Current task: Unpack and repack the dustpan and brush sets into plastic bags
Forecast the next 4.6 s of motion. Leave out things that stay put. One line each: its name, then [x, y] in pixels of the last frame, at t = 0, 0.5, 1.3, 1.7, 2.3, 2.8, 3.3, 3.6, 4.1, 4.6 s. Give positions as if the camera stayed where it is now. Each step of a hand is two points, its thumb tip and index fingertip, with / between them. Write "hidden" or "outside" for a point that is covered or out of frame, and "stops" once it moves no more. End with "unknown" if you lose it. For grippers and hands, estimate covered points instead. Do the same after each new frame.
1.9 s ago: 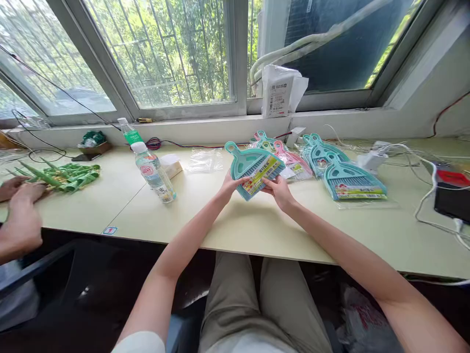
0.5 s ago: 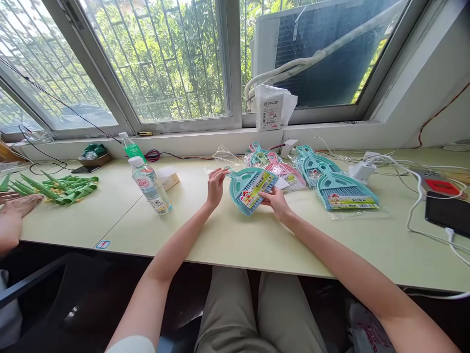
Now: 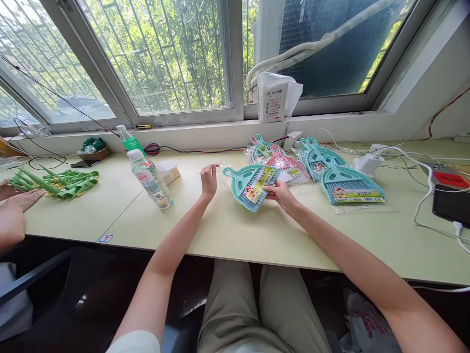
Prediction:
teal dustpan: [251, 184] [259, 176] [256, 171] [259, 168] [261, 166] [266, 163] [254, 170] [255, 169] [254, 169] [259, 167]
teal hand brush: [253, 184] [259, 176] [257, 172] [260, 169] [262, 168] [267, 165] [257, 170] [259, 169] [258, 168] [264, 168]
yellow-green label card: [261, 184] [267, 180] [264, 177] [268, 174] [275, 173] [281, 170] [267, 177] [266, 173] [257, 176] hidden
clear plastic bag: [219, 171] [228, 163] [236, 147] [251, 146] [255, 152] [264, 159] [254, 167] [256, 166] [256, 166] [264, 165]
left hand: [214, 166]/[221, 167] [223, 168]/[230, 170] [230, 163]/[238, 163] [241, 169]/[254, 171] [246, 172]/[249, 173] [258, 177]/[257, 187] [258, 188]/[265, 182] [261, 189]/[271, 181] [261, 191]/[270, 184] [257, 191]/[270, 182]
right hand: [263, 187]/[263, 182] [268, 183]/[270, 180] [265, 180]/[267, 177] [267, 178]/[270, 175] [269, 177]/[272, 174] [272, 180]/[277, 175] [259, 187]/[264, 181] [260, 187]/[265, 181] [258, 186]/[263, 182] [264, 182]/[268, 179]

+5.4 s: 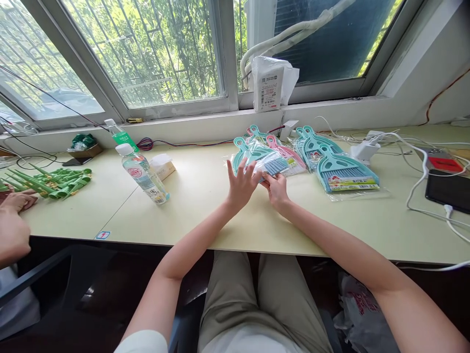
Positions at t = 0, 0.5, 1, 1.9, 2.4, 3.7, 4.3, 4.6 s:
teal dustpan: [257, 159] [248, 167] [260, 160] [251, 159] [247, 164] [255, 158] [277, 168] [279, 167]
teal hand brush: [261, 160] [250, 167] [261, 161] [252, 160] [248, 165] [255, 159] [277, 169] [280, 168]
yellow-green label card: hidden hidden [266, 167] [255, 166] [248, 169] [258, 165] [280, 174] [283, 174]
clear plastic bag: [257, 159] [248, 164] [259, 163] [251, 163] [248, 167] [255, 160] [277, 171] [280, 170]
left hand: [254, 176]/[259, 174] [263, 173]/[274, 166] unknown
right hand: [261, 172]/[265, 171] [253, 179]/[260, 177] [266, 169]/[272, 168] [262, 166]/[261, 169] [269, 165]/[269, 168] [269, 163]/[274, 152] [288, 171]/[278, 166] [294, 166]/[285, 167]

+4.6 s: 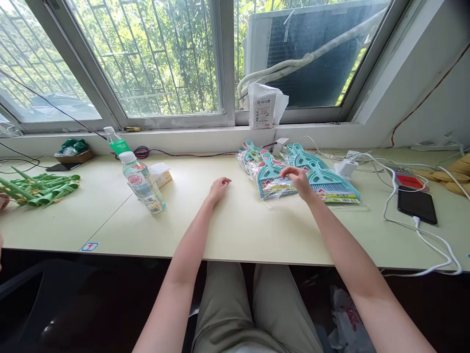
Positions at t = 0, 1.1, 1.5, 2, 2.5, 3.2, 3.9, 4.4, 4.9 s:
teal dustpan: [275, 179] [254, 179] [246, 171] [255, 172] [253, 183] [246, 178] [261, 174] [253, 193] [217, 193]
teal hand brush: [275, 180] [255, 180] [248, 171] [256, 173] [255, 183] [248, 179] [259, 176] [261, 194] [276, 201]
yellow-green label card: [278, 186] [256, 190] [254, 178] [262, 180] [262, 185] [276, 187] [298, 215] stops
clear plastic bag: [275, 182] [254, 183] [247, 174] [246, 170] [182, 162] [194, 170] stops
left hand: [225, 185]/[231, 183] [244, 176]/[242, 172] [234, 170]/[230, 166] [237, 170]/[238, 170] [208, 174]/[202, 165] [233, 175]/[234, 174] [257, 180]/[256, 169] [250, 174]/[253, 171] [211, 183]/[208, 180]
right hand: [288, 179]/[280, 180] [269, 178]/[269, 177] [265, 178]/[262, 188] [262, 180]/[267, 179] [265, 184]/[268, 181] [273, 190]/[275, 189] [256, 186]/[253, 180] [270, 175]/[268, 191] [278, 186]/[277, 188]

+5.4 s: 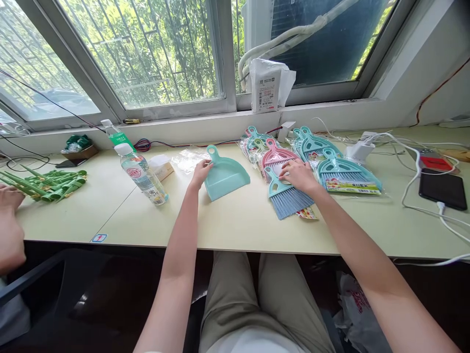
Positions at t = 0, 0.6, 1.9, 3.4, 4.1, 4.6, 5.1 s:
teal dustpan: [224, 176] [259, 187] [254, 184] [266, 184] [254, 161] [266, 164] [263, 168]
teal hand brush: [285, 194] [260, 187] [254, 185] [266, 186] [255, 162] [267, 164] [265, 168]
yellow-green label card: [306, 213] [306, 213] [306, 213] [260, 191] [257, 172] [270, 172] [268, 176]
clear plastic bag: [188, 161] [188, 161] [188, 161] [188, 161] [188, 161] [192, 161] [204, 175]
left hand: [215, 164]/[214, 164] [252, 166]/[258, 171] [244, 178]/[246, 178] [260, 181]/[262, 175] [248, 170]/[243, 160] [210, 173]/[201, 167] [218, 177]/[213, 177]
right hand: [280, 176]/[281, 180] [265, 170]/[263, 171] [268, 165]/[265, 174] [262, 182]/[265, 180] [265, 168]/[268, 164] [272, 167]/[276, 166] [272, 171]/[275, 169]

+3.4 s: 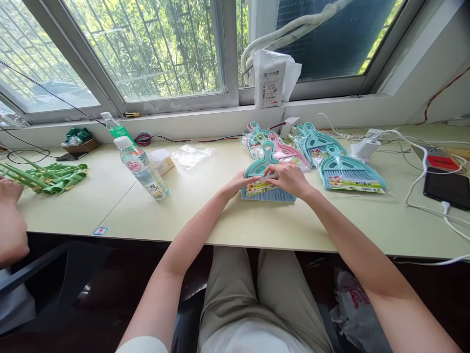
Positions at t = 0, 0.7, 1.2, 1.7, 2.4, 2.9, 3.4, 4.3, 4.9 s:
teal dustpan: [267, 180] [256, 156] [268, 160] [265, 164] [264, 167] [262, 166] [264, 157] [265, 155] [272, 150]
teal hand brush: [268, 182] [257, 157] [269, 160] [266, 164] [266, 167] [263, 166] [266, 157] [266, 155] [273, 151]
yellow-green label card: [262, 186] [262, 167] [275, 168] [274, 171] [272, 171] [269, 172] [271, 169] [272, 166] [275, 163]
clear plastic bag: [192, 156] [192, 156] [192, 156] [204, 171] [224, 152] [227, 147] [245, 139] [262, 140] [274, 146]
left hand: [262, 177]/[263, 171] [250, 165]/[245, 156] [211, 168]/[202, 162] [219, 173]/[214, 173] [229, 164]/[228, 166] [242, 165]/[243, 168] [254, 166]/[252, 158] [256, 161]/[254, 153] [264, 167]/[262, 156]
right hand: [263, 179]/[267, 177] [268, 164]/[270, 160] [274, 164]/[278, 162] [274, 167]/[277, 165] [271, 167]/[275, 166] [269, 167]/[272, 167] [271, 165]/[274, 162] [272, 164]/[275, 160] [277, 160]/[281, 155]

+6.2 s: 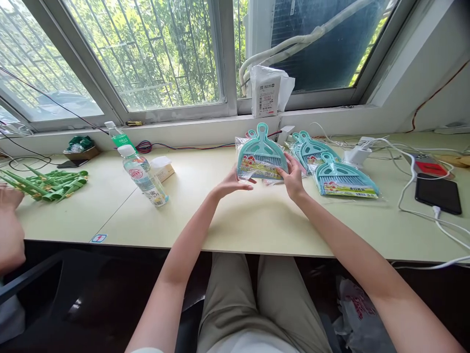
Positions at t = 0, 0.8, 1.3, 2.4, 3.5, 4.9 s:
teal dustpan: [261, 159] [211, 158] stops
teal hand brush: [261, 160] [211, 159] stops
clear plastic bag: [261, 161] [211, 158] stops
pink dustpan and brush set: [287, 166] [287, 166] [280, 160] [257, 161] [254, 178] [275, 160]
clear plastic bag: [290, 167] [290, 167] [279, 164] [260, 167] [211, 147] [189, 167]
folded green and white label card: hidden [283, 169] hidden [263, 166] [260, 177] [221, 164]
left hand: [253, 186]/[252, 162] [210, 159]/[204, 149] [255, 171]/[254, 180] [237, 159]/[249, 161] [197, 166]/[205, 163] [226, 174]/[228, 171]
right hand: [274, 168]/[283, 153] [293, 170]/[294, 166] unknown

